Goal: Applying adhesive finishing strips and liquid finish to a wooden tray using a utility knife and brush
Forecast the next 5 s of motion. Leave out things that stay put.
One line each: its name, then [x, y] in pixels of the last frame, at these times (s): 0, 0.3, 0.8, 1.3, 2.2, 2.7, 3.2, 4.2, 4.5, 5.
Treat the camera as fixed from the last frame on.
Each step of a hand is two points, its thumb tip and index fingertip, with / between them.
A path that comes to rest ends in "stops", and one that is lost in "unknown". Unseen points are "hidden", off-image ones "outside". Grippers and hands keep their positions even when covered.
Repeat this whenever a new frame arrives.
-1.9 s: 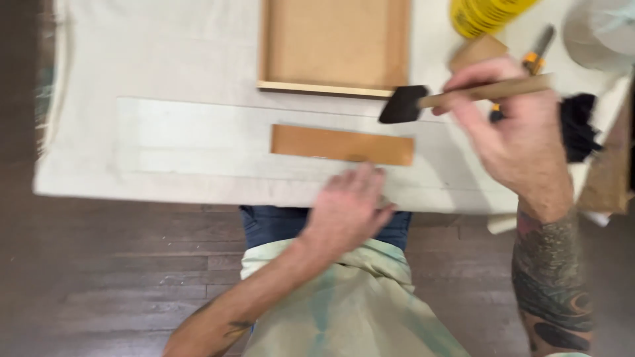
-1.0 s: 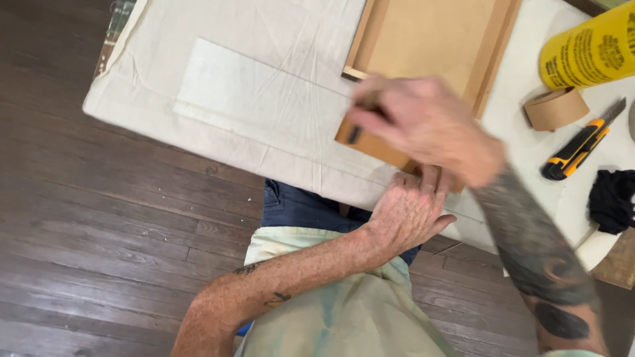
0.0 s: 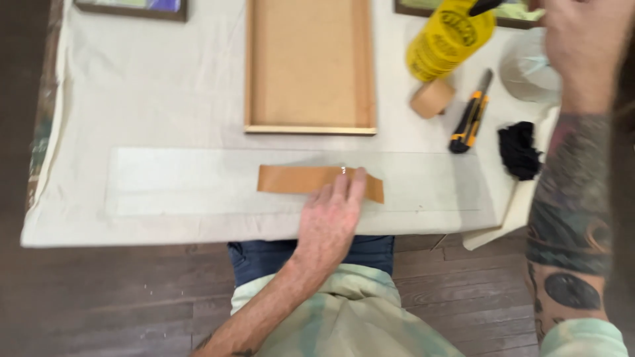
foam brush with wooden handle: [488, 5] [464, 21] [480, 38] [480, 38] [480, 38] [480, 38] [480, 38] hidden hidden hidden
brown paper tape strip: [319, 181] [344, 181] [365, 175] [323, 179] [315, 118] [318, 108] [320, 117] [314, 123] stops
left hand: [346, 201]/[357, 170] [350, 191]/[361, 172] [340, 183]/[331, 154] [270, 191]/[213, 142] [256, 133]/[238, 92] [268, 124]/[252, 86] [264, 126]/[257, 90] [258, 130]/[253, 91] stops
right hand: outside/[538, 7] outside/[479, 4] [397, 183]/[407, 162] [339, 181]/[345, 162] [379, 117]/[384, 113] [375, 112]/[382, 113] [374, 119]/[383, 118] [370, 128]/[375, 123] stops

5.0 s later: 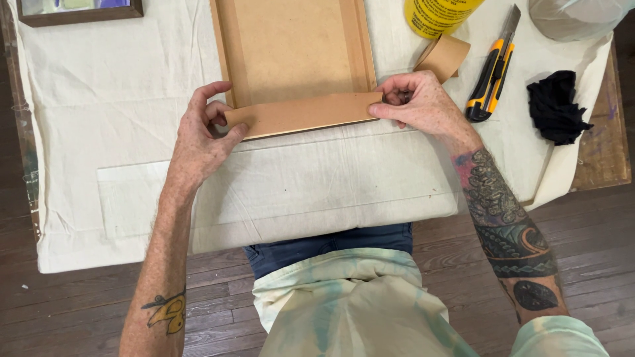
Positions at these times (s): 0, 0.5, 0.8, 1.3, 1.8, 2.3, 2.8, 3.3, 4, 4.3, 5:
left hand: [243, 130]/[231, 90] [242, 130]/[231, 89] [243, 126]/[232, 88] [241, 131]/[229, 91] [242, 132]/[229, 91] [244, 128]/[232, 89] [236, 133]/[233, 85] [236, 130]/[229, 82] [238, 132]/[231, 80] [242, 131]/[233, 84] [251, 151]/[247, 140]
right hand: [369, 113]/[373, 99] [370, 116]/[374, 99] [373, 114]/[375, 80] [376, 119]/[379, 119] [377, 121]/[382, 126] [379, 124]/[384, 126] [377, 121]/[383, 126] [379, 119]/[385, 125] [381, 121]/[387, 125] [379, 121]/[384, 126] [344, 138]/[346, 138]

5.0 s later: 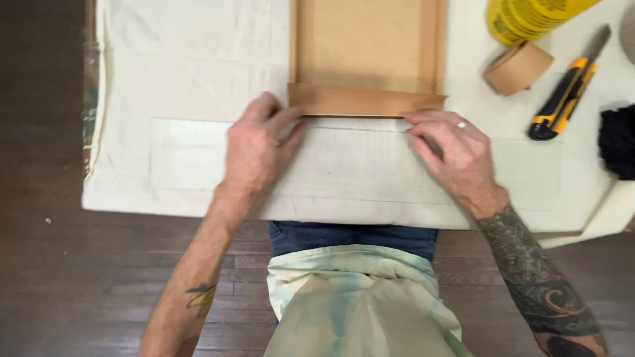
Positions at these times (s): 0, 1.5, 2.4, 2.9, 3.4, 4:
left hand: [302, 128]/[302, 116] [295, 119]/[298, 119] [306, 132]/[294, 99] [269, 52]/[270, 25] [306, 30]/[299, 11] [313, 30]/[301, 11]
right hand: [404, 131]/[407, 131] [415, 121]/[412, 127] [420, 147]/[433, 126] [466, 54]/[468, 28] [443, 27]/[447, 2] [448, 25]/outside

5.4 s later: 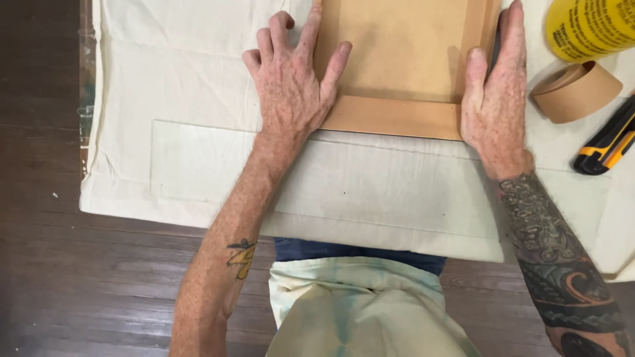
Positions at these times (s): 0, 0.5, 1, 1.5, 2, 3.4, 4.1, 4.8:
yellow and black utility knife: [610, 137] [610, 137] [610, 137] [610, 137] [610, 137] outside [477, 201] [337, 172]
left hand: [346, 47]/[317, 10] [311, 40]/[290, 8] [317, 43]/outside [320, 22]/outside [339, 73]/[348, 39] [306, 140]/[298, 135] [318, 130]/[307, 118] [322, 132]/[322, 106]
right hand: [480, 53]/[518, 8] [321, 172]/[316, 151] [375, 174]/[379, 148] [509, 77]/[517, 46] [555, 74]/[562, 21] outside [447, 232]/[528, 208] [309, 180]/[315, 168]

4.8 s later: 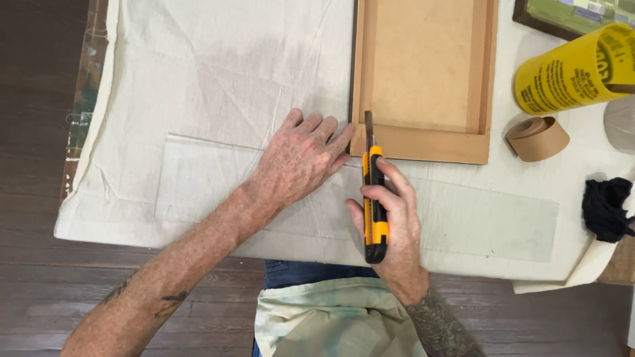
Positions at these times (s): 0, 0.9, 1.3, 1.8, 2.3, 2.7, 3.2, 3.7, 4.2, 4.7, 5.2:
yellow and black utility knife: [374, 190] [361, 182] [364, 183] [370, 177] [367, 190] [364, 189] [363, 184] [366, 220] [451, 247] [509, 228] [515, 210]
left hand: [347, 154]/[352, 129] [347, 150]/[352, 128] [349, 147]/[351, 128] [345, 151]/[344, 136] [349, 139]/[340, 137] [343, 138]/[341, 136] [345, 147]/[342, 138] [343, 141]/[338, 141] [326, 145]/[335, 114] [470, 119]/[479, 122] [463, 133]/[474, 105]
right hand: [353, 197]/[366, 185] [341, 194]/[349, 179] [346, 195]/[350, 180] [350, 190]/[361, 174] [346, 205]/[359, 188] [342, 204]/[355, 187] [344, 194]/[353, 178] [345, 236]/[355, 217] [420, 260]/[445, 246] [490, 237]/[493, 223] [512, 222]/[499, 204]

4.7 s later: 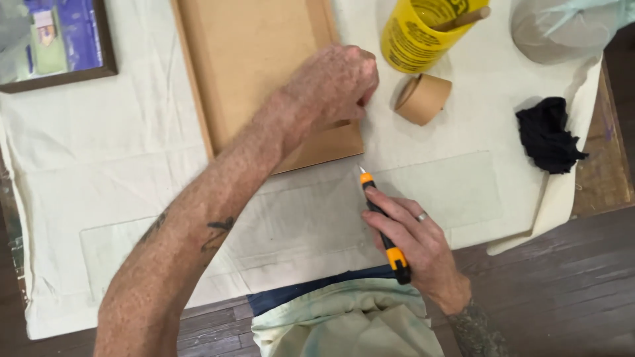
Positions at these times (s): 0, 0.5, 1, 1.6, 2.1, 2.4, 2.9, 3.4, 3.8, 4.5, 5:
brown paper tape strip: [313, 150] [313, 150] [313, 150] [313, 150] [313, 150] [313, 150] [313, 150] [313, 150] [313, 150] [313, 150] [280, 145]
yellow and black utility knife: [380, 213] [386, 191] [386, 187] [376, 182] [384, 201] [387, 215] [596, 249] [494, 99] [474, 74] stops
left hand: [345, 105]/[355, 104] [359, 115]/[359, 84] [357, 125]/[368, 74] [362, 121]/[371, 67] [354, 118]/[359, 88] [354, 125]/[366, 78] [356, 119]/[360, 81] [251, 200]/[249, 188] [216, 201]/[210, 198] [220, 188]/[213, 185] [219, 186]/[212, 187]
right hand: [373, 226]/[364, 213] [395, 201]/[372, 189] [386, 198]/[373, 186] [367, 192]/[365, 178] [374, 215]/[372, 199] [378, 228]/[377, 211] [566, 233]/outside [485, 118]/[511, 67] [463, 103]/[466, 93] [345, 157]/[343, 152] [275, 172]/[271, 166]

